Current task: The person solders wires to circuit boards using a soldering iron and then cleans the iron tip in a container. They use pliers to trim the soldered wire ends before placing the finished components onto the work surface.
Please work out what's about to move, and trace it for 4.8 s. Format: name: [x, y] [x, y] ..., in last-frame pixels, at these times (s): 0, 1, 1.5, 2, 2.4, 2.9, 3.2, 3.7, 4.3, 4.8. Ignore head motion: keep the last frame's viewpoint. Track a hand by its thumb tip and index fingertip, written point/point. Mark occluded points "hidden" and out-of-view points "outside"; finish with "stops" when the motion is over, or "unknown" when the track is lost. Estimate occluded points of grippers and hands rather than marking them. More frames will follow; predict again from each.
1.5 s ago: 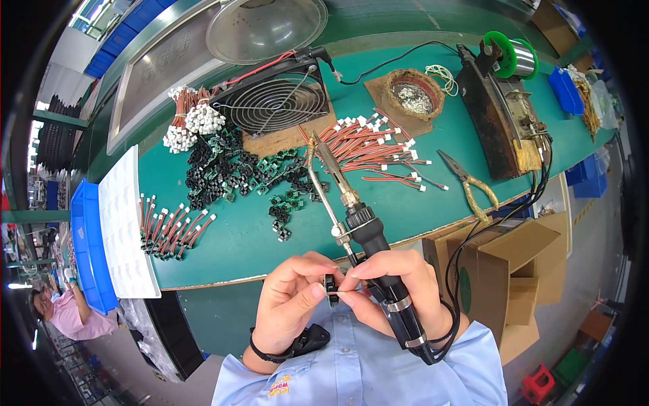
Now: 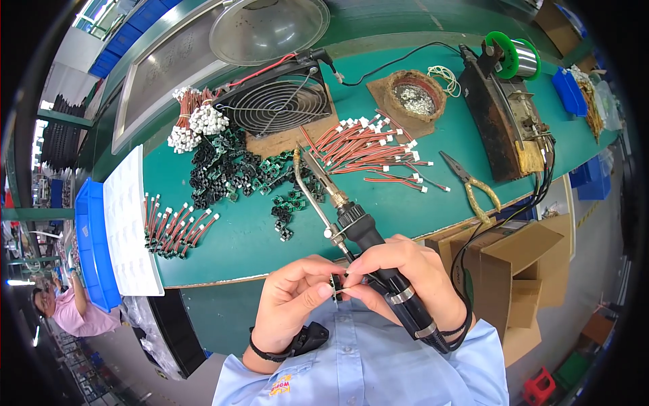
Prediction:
black soldering iron with feed tube: [367, 242] [398, 216] [399, 214] [411, 204] [427, 238] [368, 294] [367, 294] [369, 293] [372, 295] [468, 188]
small green circuit board: [334, 287] [309, 276] [308, 272] [309, 264] [289, 232] [283, 235] [285, 238] [286, 239] [285, 239] [275, 264]
red-black wire with white connector: [347, 290] [336, 264] [336, 263] [340, 248] [311, 200] [306, 201] [305, 205] [304, 205] [300, 202] [310, 231]
left hand: [327, 292]/[336, 271] [296, 265]/[302, 263] [293, 259]/[304, 258] [292, 256]/[295, 256] [278, 234]/[276, 235] [282, 240]/[273, 237] [283, 243]/[275, 240] [283, 242]/[277, 241] [282, 243]/[272, 240] [257, 257]/[265, 257]
right hand: [348, 290]/[359, 264] [357, 266]/[378, 225] [364, 260]/[387, 226] [377, 246]/[400, 210] [406, 283]/[451, 223] [363, 313]/[359, 297] [363, 313]/[359, 297] [365, 313]/[359, 298] [371, 312]/[371, 294] [448, 183]/[463, 151]

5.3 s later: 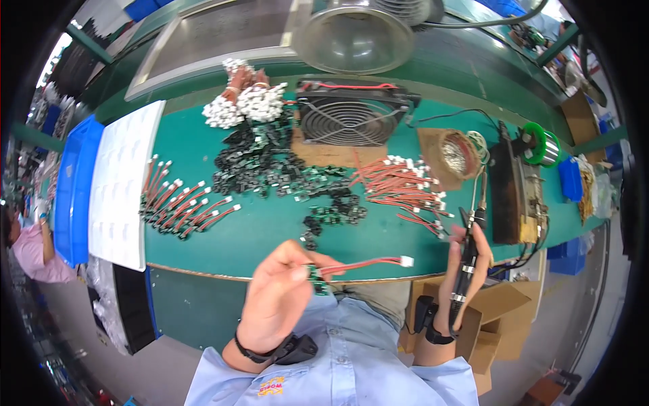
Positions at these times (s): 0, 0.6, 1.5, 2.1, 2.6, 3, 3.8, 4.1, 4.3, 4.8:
black soldering iron with feed tube: [473, 244] [439, 222] [464, 215] [472, 229] [462, 251] [468, 250] [466, 251] [421, 257] [418, 261] [451, 246]
small green circuit board: [317, 280] [319, 273] [336, 261] [329, 260] [340, 262] [342, 261] [349, 278] stops
red-black wire with white connector: [369, 263] [352, 254] [354, 248] [342, 249] [353, 255] [357, 254] [363, 268] hidden hidden hidden
left hand: [300, 270]/[305, 267] [307, 270]/[303, 269] [331, 264]/[332, 257] [328, 266]/[331, 247] [339, 269]/[341, 250] [343, 271]/[345, 251] [351, 284]/[349, 268] [378, 311]/[374, 301] [379, 312]/[375, 302] [376, 302]/[375, 291]
right hand: [451, 243]/[471, 225] [423, 231]/[429, 219] [451, 200]/[465, 190] [439, 228]/[468, 209] [436, 246]/[459, 230] [441, 247]/[464, 235] [441, 248]/[461, 238] [399, 267]/[405, 268] [396, 272]/[405, 274] [416, 271]/[435, 262]

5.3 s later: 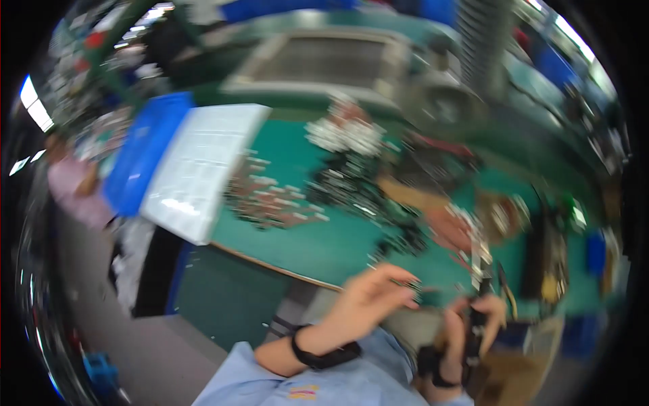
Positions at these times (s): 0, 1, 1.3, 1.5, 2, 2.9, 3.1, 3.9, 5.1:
black soldering iron with feed tube: [479, 304] [448, 287] [448, 287] [449, 286] [448, 287] [449, 284] [449, 284] [495, 306] [432, 341]
small green circuit board: [414, 292] [412, 299] [412, 299] [412, 300] [410, 300] [413, 299] [412, 300] [410, 272] [411, 267]
red-black wire with white connector: hidden [425, 298] [424, 299] [424, 299] [422, 299] [424, 298] [423, 299] [425, 259] [421, 248]
red-black wire with white connector: hidden [422, 316] [422, 317] [423, 316] [423, 316] [427, 315] [427, 315] [441, 276] [439, 258]
left hand: [406, 294]/[413, 280] [403, 292]/[419, 295] [403, 293]/[418, 296] [404, 294]/[415, 297] [403, 294]/[413, 297] [408, 294]/[416, 294] [408, 295]/[415, 294] [408, 275]/[409, 268] [410, 271]/[404, 263]
right hand: [448, 312]/[478, 304] [409, 319]/[442, 301] [410, 320]/[441, 302] [414, 320]/[440, 303] [414, 319]/[441, 301] [418, 319]/[443, 297] [420, 318]/[443, 298] [446, 323]/[481, 303] [416, 356]/[435, 339]

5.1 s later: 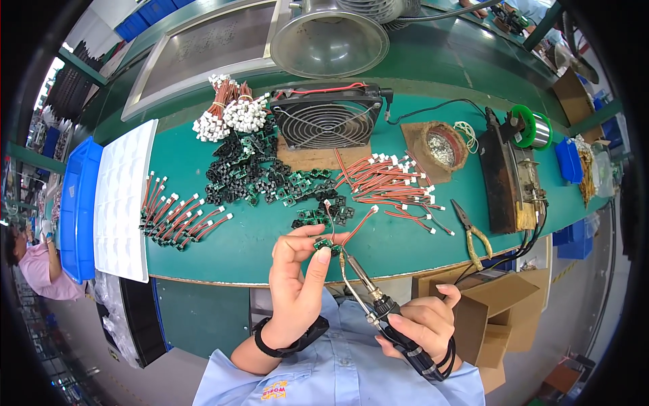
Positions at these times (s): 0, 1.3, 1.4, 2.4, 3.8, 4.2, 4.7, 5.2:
black soldering iron with feed tube: [387, 317] [393, 318] [398, 317] [517, 250] [528, 265] [507, 242] [489, 262] [453, 239]
small green circuit board: [327, 247] [327, 245] [324, 245] [496, 74] [303, 129] [192, 309] [155, 231] hidden
red-black wire with white connector: [332, 221] [330, 220] [328, 221] hidden hidden hidden [191, 180] [191, 180]
red-black wire with white connector: [359, 225] [361, 225] [359, 225] [520, 96] [383, 104] [208, 289] hidden hidden
left hand: [327, 252]/[317, 245] [324, 252]/[319, 244] [322, 252]/[318, 244] [498, 63]/[491, 68] [298, 166]/[296, 142] [188, 315]/[186, 306] [157, 240]/[157, 232] [308, 282]/[311, 271]
right hand: [378, 334]/[388, 317] [384, 335]/[391, 321] [385, 335]/[393, 320] [499, 252]/[521, 243] [520, 267]/[534, 252] [500, 252]/[515, 235] [477, 269]/[498, 247] [431, 238]/[460, 214]

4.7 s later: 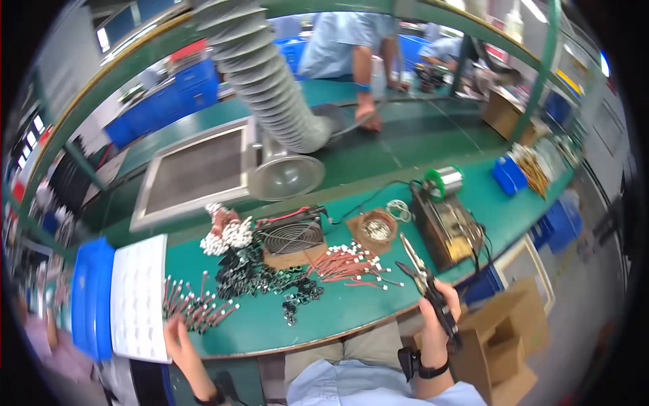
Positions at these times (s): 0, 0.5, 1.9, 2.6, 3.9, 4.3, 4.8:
black soldering iron with feed tube: [432, 294] [398, 289] [264, 303] [275, 310] [327, 295] [334, 289] [326, 299]
left hand: [181, 325]/[179, 320] [300, 340]/[301, 333] [285, 316]/[288, 305] [291, 323]/[291, 308] [332, 303]/[335, 304] [337, 296]/[339, 297] [326, 297]/[331, 292]
right hand: [423, 302]/[436, 282] [382, 293]/[398, 271] [373, 212]/[366, 211] [376, 207]/[378, 202] [438, 175]/[428, 189] [435, 176]/[428, 193] [490, 169]/[474, 179]

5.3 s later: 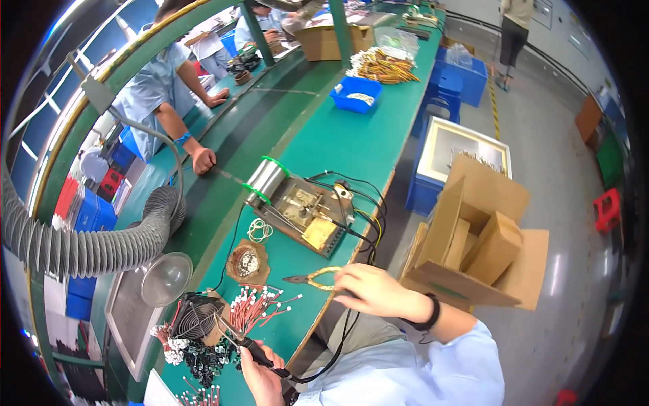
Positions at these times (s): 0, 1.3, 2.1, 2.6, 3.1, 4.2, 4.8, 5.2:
black soldering iron with feed tube: [253, 350] [261, 322] [270, 317] [269, 316] [268, 317] [277, 315] [275, 314] [271, 318]
yellow-handled pliers: [312, 279] [302, 293] [302, 292] [301, 290] [304, 291] [308, 280] [307, 279] [305, 274]
left hand: [238, 347]/[256, 344] [265, 318]/[273, 324] [275, 315]/[276, 323] [275, 311]/[275, 316] [270, 314]/[280, 318] [275, 321]/[278, 315] [277, 319]/[269, 315] [271, 323]/[279, 317]
right hand: [339, 299]/[340, 284] [303, 303]/[320, 296] [300, 305]/[315, 299] [299, 304]/[316, 298] [300, 301]/[317, 295] [306, 292]/[323, 290] [308, 292]/[324, 286] [303, 284]/[316, 287]

